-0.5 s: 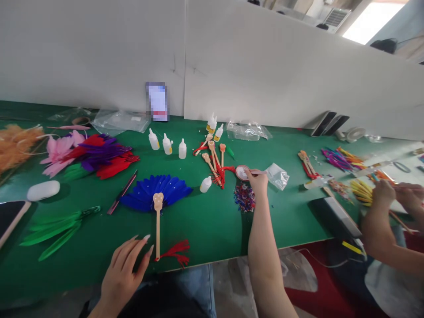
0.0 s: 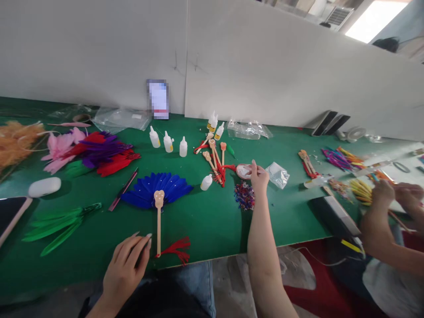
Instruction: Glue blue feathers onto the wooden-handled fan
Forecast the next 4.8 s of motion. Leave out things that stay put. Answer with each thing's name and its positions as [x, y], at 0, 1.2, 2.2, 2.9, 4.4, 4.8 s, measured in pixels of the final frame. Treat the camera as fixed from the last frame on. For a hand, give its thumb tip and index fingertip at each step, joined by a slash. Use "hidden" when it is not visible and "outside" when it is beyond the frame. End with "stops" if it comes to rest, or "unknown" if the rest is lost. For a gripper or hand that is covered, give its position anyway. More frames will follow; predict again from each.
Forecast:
pink tweezers: [257, 172] [257, 172] [258, 172] [255, 172] [190, 213] [164, 228]
left hand: [146, 245]/[150, 238] [146, 245]/[150, 239] [146, 244]/[150, 239] [146, 244]/[150, 239] [146, 240]/[154, 226] [148, 252]/[145, 224]
right hand: [254, 162]/[248, 168] [248, 165]/[248, 172] [249, 167]/[248, 172] [247, 165]/[247, 172] [190, 206]/[187, 211] [164, 225]/[167, 223]

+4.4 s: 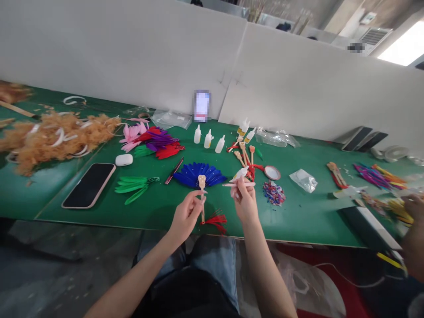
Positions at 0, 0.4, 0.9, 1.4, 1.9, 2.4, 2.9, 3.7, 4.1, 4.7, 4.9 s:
pink tweezers: [238, 185] [218, 192] [211, 204] [206, 209] [199, 218] [194, 209] [191, 193] [194, 193] [194, 194] [195, 190] [189, 190]
left hand: [203, 201]/[205, 195] [207, 206]/[203, 188] [206, 210]/[207, 201] [203, 220]/[204, 202] [199, 223]/[210, 221] [196, 219]/[203, 223] [198, 193]/[200, 194] [200, 187]/[203, 189] [201, 187]/[205, 190] [199, 191]/[205, 190] [194, 188]/[198, 194]
right hand: [240, 178]/[234, 185] [221, 188]/[218, 191] [216, 197]/[214, 202] [208, 201]/[209, 208] [199, 211]/[203, 211] [193, 208]/[200, 213] [206, 194]/[189, 211] [193, 199]/[189, 200] [193, 199]/[189, 200] [192, 199]/[188, 198] [191, 208]/[192, 205]

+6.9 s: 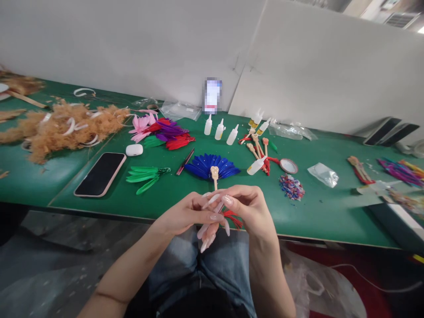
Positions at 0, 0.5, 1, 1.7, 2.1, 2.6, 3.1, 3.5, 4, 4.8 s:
pink tweezers: [211, 219] [209, 206] [208, 187] [207, 196] [207, 201] [206, 201] [188, 199] [205, 200] [205, 198] [202, 206]
white glue bottle with yellow label: [256, 166] [256, 166] [256, 166] [256, 166] [256, 166] [256, 166] [256, 166] [256, 166] [270, 186] [259, 218]
left hand: [219, 217]/[214, 233] [214, 198]/[218, 209] [204, 181]/[212, 206] [219, 191]/[214, 213] [215, 188]/[212, 216] [212, 189]/[212, 216] [194, 186]/[198, 208] [208, 189]/[204, 211] [207, 187]/[204, 213] [213, 194]/[214, 220]
right hand: [222, 199]/[218, 199] [220, 189]/[217, 188] [218, 193]/[213, 188] [225, 200]/[220, 194] [227, 202]/[224, 195] [227, 201]/[222, 199] [252, 173]/[267, 162] [246, 169]/[255, 164] [243, 184]/[245, 180] [224, 208]/[225, 208]

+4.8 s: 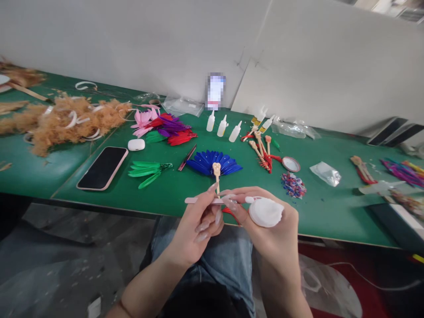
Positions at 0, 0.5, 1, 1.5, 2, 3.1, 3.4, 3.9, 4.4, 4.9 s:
pink tweezers: [205, 201] [203, 202] [202, 200] [200, 197] [196, 198] [198, 195] [173, 190] [107, 170] [104, 170] [179, 189]
white glue bottle with yellow label: [265, 212] [268, 216] [258, 212] [243, 202] [235, 208] [252, 202] [266, 195] [260, 196] [258, 195] [256, 194]
left hand: [217, 189]/[217, 214] [214, 190]/[216, 213] [213, 189]/[212, 212] [211, 186]/[207, 206] [208, 189]/[201, 207] [208, 186]/[202, 203] [182, 180]/[179, 192] [122, 162]/[117, 178] [122, 161]/[121, 173] [187, 180]/[186, 196]
right hand: [228, 203]/[228, 202] [228, 205]/[231, 204] [230, 206]/[227, 202] [221, 200]/[220, 197] [219, 208]/[214, 205] [227, 197]/[228, 197] [245, 191]/[250, 185] [241, 193]/[246, 184] [241, 193]/[247, 184] [243, 192]/[250, 182]

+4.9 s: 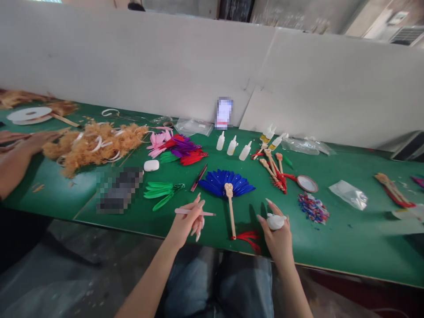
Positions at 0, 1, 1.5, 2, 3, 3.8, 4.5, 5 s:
pink tweezers: [195, 213] [197, 215] [197, 215] [197, 215] [197, 215] [190, 213] [190, 213] [211, 212]
left hand: [203, 204]/[201, 221] [205, 205]/[202, 224] [205, 206]/[202, 226] [206, 206]/[202, 227] [205, 205]/[203, 226] [196, 202]/[193, 223] [198, 203]/[195, 222] [217, 202]/[214, 220]

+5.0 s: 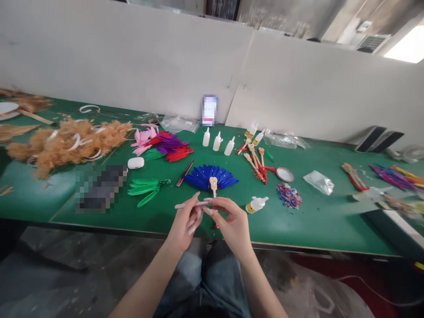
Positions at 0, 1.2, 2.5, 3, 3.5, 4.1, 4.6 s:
pink tweezers: [192, 204] [203, 192] [208, 190] [206, 196] [203, 195] [201, 198] [205, 221]
left hand: [198, 194]/[196, 211] [211, 185]/[204, 197] [217, 182]/[213, 194] [216, 188]/[214, 197] [214, 187]/[209, 201] [215, 190]/[209, 207] [218, 219]/[220, 215]
right hand: [206, 209]/[206, 202] [218, 189]/[215, 194] [227, 184]/[222, 192] [227, 188]/[222, 197] [223, 188]/[220, 196] [229, 192]/[224, 198] [236, 201]/[227, 208]

